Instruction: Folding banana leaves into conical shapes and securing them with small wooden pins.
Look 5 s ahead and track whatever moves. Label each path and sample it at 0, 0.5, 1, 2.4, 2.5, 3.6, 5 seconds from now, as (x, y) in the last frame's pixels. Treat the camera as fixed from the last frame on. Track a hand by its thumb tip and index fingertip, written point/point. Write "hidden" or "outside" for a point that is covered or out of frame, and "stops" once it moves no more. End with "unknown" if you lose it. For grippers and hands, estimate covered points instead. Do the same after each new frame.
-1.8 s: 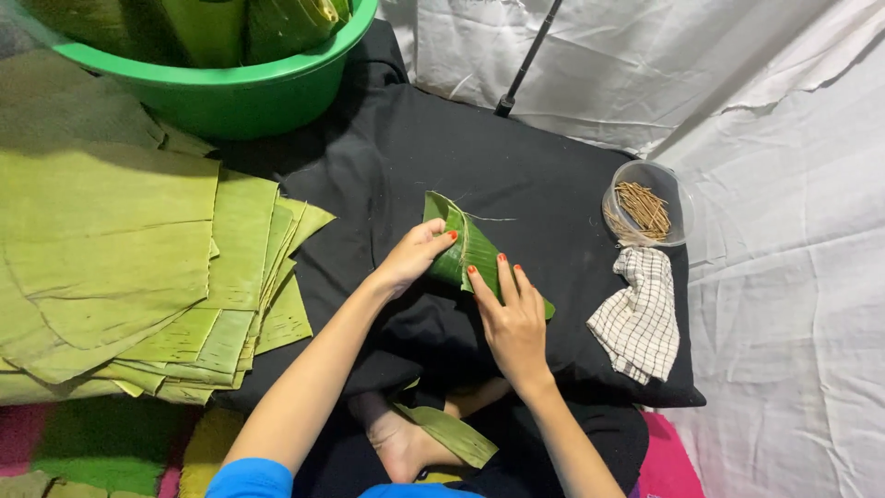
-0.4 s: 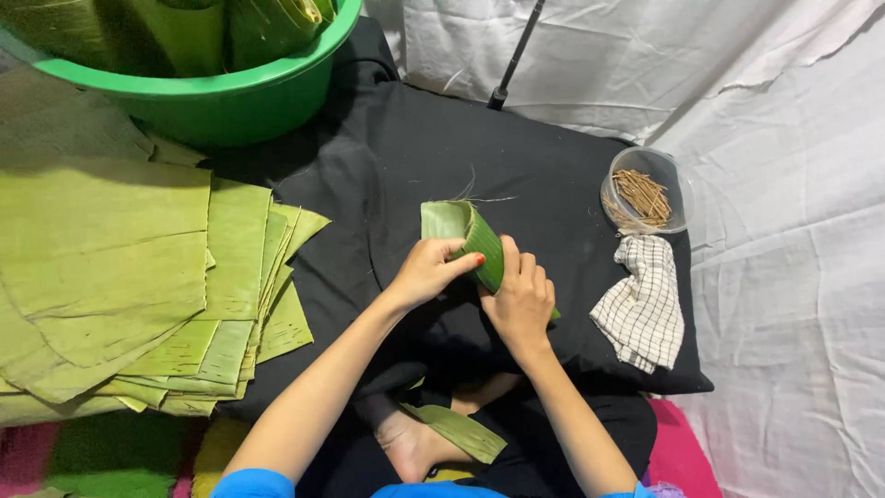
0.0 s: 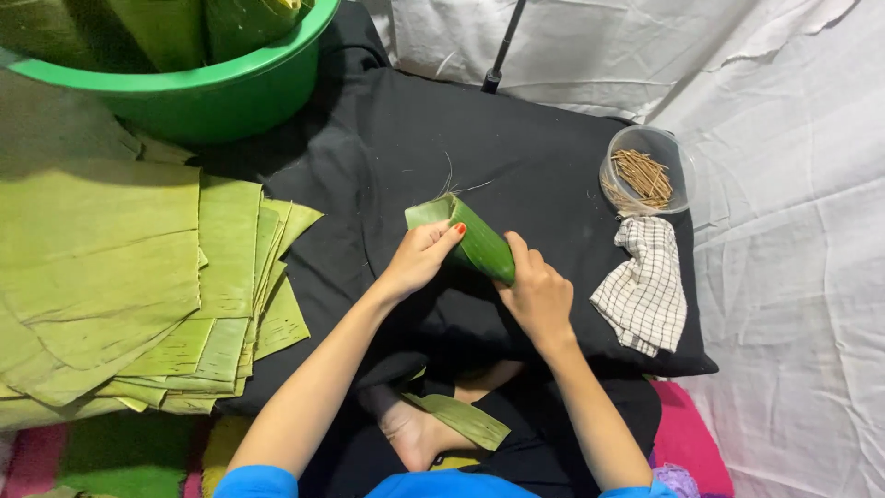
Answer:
rolled banana leaf cone: (473, 242) (486, 247) (471, 246) (485, 257) (489, 255) (617, 198) (621, 194)
left hand: (458, 230)/(463, 253) (475, 259)/(478, 267) (485, 269)/(473, 264) (477, 264)/(468, 259) (483, 263)/(474, 261) (610, 211)/(598, 208) (614, 205)/(604, 206)
right hand: (499, 276)/(511, 236) (505, 280)/(525, 255) (485, 282)/(506, 241) (494, 313)/(509, 253) (504, 306)/(515, 252) (653, 171)/(649, 169) (663, 180)/(659, 173)

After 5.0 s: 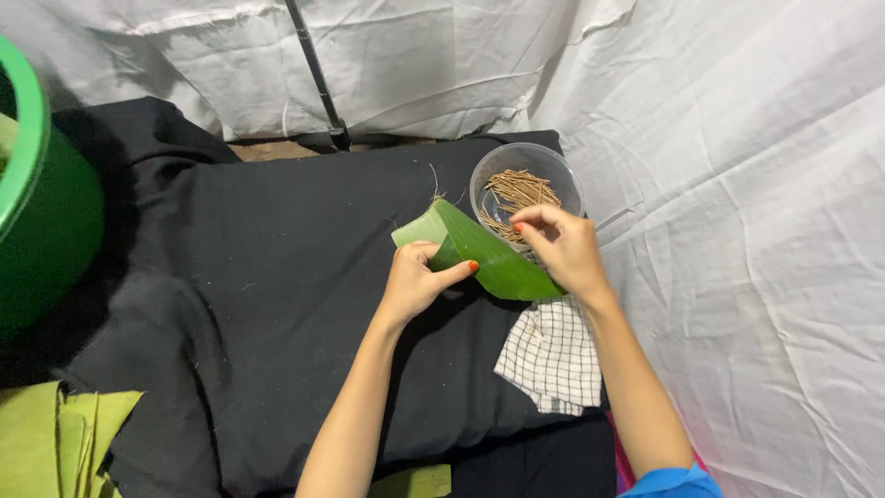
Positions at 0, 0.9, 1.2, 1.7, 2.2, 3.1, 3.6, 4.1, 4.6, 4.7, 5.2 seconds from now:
rolled banana leaf cone: (477, 255) outside outside (307, 436) (343, 399) (373, 378) (375, 372) (372, 359) (388, 340) (384, 342) (371, 332)
small wooden pin: (509, 228) outside outside (349, 470) (373, 430) hidden hidden hidden hidden hidden hidden
left hand: (471, 270)/(462, 271) outside outside (336, 468)/(332, 465) (365, 423)/(366, 409) (336, 421)/(340, 399) (322, 411)/(326, 395) (320, 375)/(325, 362) (336, 383)/(334, 354) (337, 386)/(329, 349) (356, 397)/(286, 316)
right hand: (519, 229)/(511, 223) outside outside (359, 466)/(353, 465) (382, 423)/(380, 425) (423, 411)/(420, 374) (414, 401)/(442, 365) (414, 392)/(437, 347) (431, 359)/(426, 383) (431, 358)/(420, 376) (407, 379)/(397, 360)

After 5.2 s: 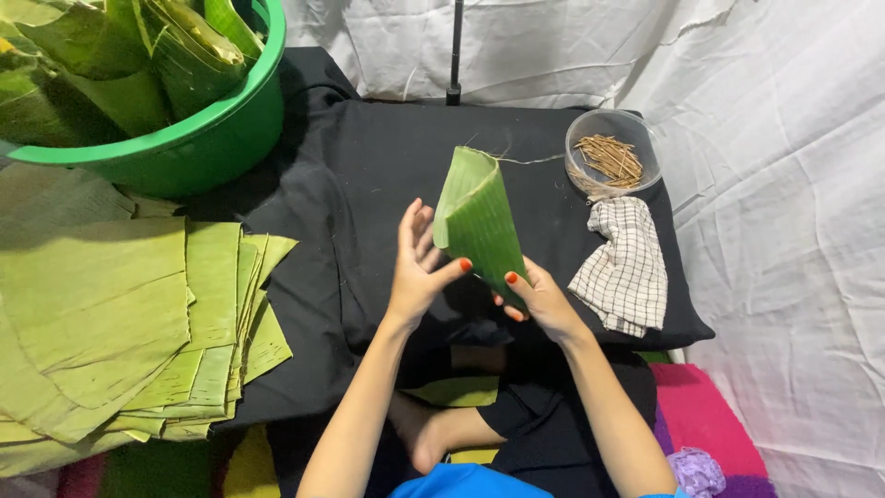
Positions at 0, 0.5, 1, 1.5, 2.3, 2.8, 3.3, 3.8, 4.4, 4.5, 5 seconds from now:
rolled banana leaf cone: (483, 224) (442, 228) (439, 232) (431, 233) (431, 229) (431, 230) (431, 234) (426, 241) (399, 235) (399, 235) (398, 242)
left hand: (475, 263)/(419, 204) (455, 254)/(432, 226) (438, 244)/(423, 225) (454, 257)/(429, 224) (460, 254)/(435, 224) (462, 263)/(440, 232) (455, 281)/(442, 239) (459, 268)/(460, 241) (465, 263)/(455, 236) (463, 261)/(456, 234) (451, 250)/(458, 238)
right hand: (506, 270)/(494, 260) (503, 273)/(499, 253) (503, 260)/(504, 246) (501, 260)/(500, 252) (501, 266)/(499, 248) (495, 271)/(498, 253) (503, 264)/(496, 260) (499, 272)/(494, 261) (490, 249)/(496, 222) (476, 236)/(482, 210) (454, 228)/(427, 210)

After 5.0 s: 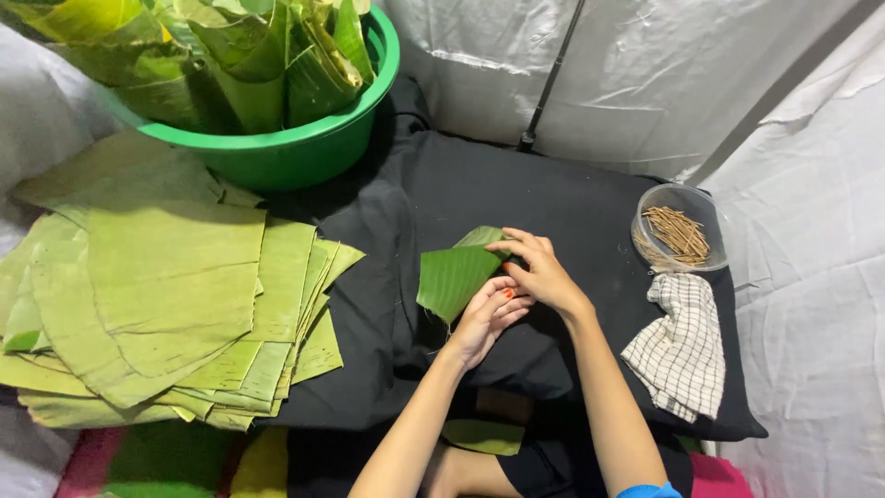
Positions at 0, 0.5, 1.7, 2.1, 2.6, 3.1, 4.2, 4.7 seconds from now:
rolled banana leaf cone: (459, 273) (451, 233) (488, 237) (497, 240) (478, 211) (314, 89) (192, 73) (226, 64)
left hand: (509, 290)/(515, 280) (501, 288)/(506, 275) (521, 267)/(513, 250) (533, 277)/(534, 254) (461, 290)/(458, 233) (204, 146)/(181, 64) (147, 168)/(115, 140) (117, 232)/(84, 203)
right hand: (512, 269)/(489, 247) (505, 258)/(504, 250) (516, 306)/(527, 272) (539, 291)/(526, 280) (499, 282)/(519, 227) (282, 151)/(312, 38) (195, 133)/(135, 46) (194, 149)/(170, 82)

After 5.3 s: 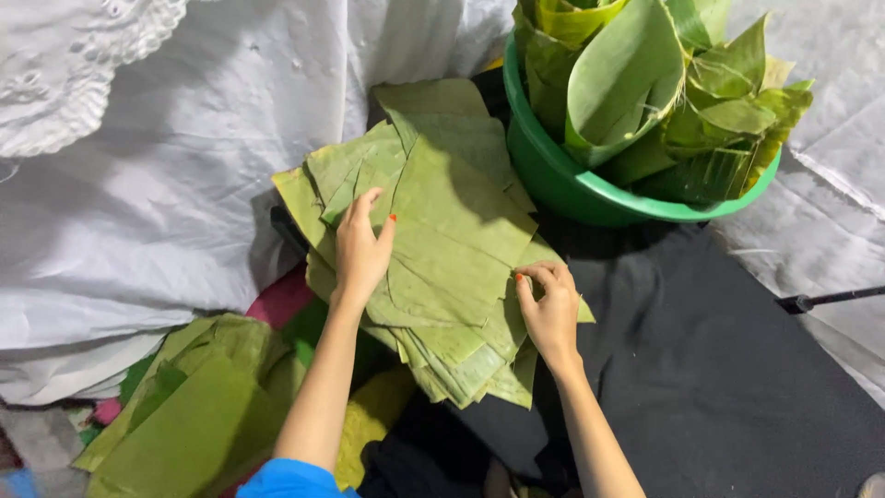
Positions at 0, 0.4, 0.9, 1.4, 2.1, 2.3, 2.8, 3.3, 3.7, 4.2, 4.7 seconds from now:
flat rectangular banana leaf sheet: (526, 284) (526, 284) (526, 284) (528, 292) (632, 346) (676, 396) (515, 287) (470, 310) (650, 421) outside outside
left hand: (390, 221)/(381, 190) (428, 259)/(400, 213) (497, 315)/(491, 264) (497, 328)/(506, 286) (518, 313)/(501, 273) (538, 302)/(523, 272) (426, 244)/(404, 207) (388, 248)/(370, 245) (602, 339)/(586, 323) (635, 457)/(643, 399) (639, 428)/(659, 379)
right hand: (521, 279)/(517, 271) (522, 301)/(533, 289) (535, 305)/(569, 275) (537, 299)/(585, 266) (753, 428)/(781, 382) (815, 474)/(854, 419) (634, 342)/(668, 297) (570, 323)/(573, 319) (766, 489)/(768, 487) outside outside

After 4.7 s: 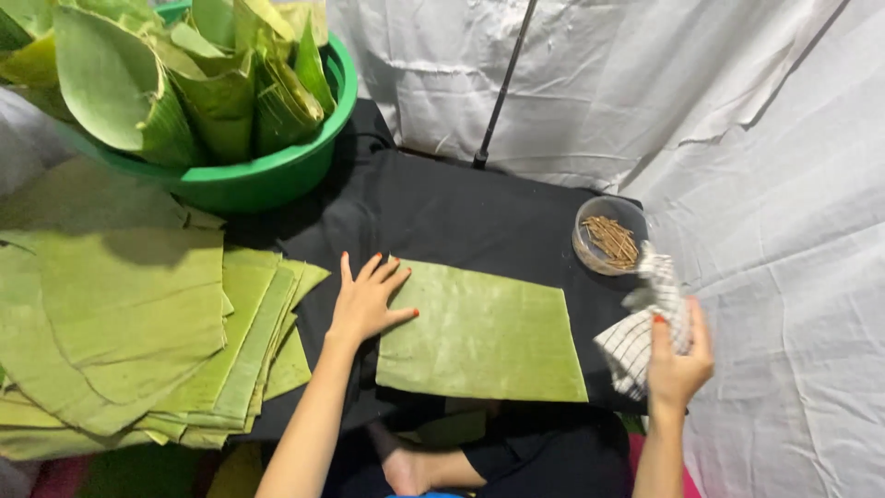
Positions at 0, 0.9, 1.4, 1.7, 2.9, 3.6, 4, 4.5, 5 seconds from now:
flat rectangular banana leaf sheet: (481, 333) (481, 333) (481, 333) (481, 333) (481, 333) (481, 333) (481, 336) (493, 325) (496, 312)
white checkered cloth: (642, 329) (478, 315) (463, 308) (472, 308) (502, 307) (630, 333) (653, 350) stops
left hand: (415, 313)/(405, 270) (420, 322)/(407, 268) (422, 321)/(409, 272) (419, 321)/(404, 273) (416, 321)/(396, 270) (403, 298)/(390, 267) (400, 296)/(395, 268) (396, 285)/(395, 272) (375, 334)/(389, 329)
right hand: (658, 324)/(692, 302) (463, 317)/(472, 285) (444, 314)/(459, 282) (457, 310)/(464, 279) (487, 310)/(501, 280) (640, 332)/(642, 306) (544, 333)/(580, 304) (574, 324)/(581, 315) (605, 355)/(593, 347)

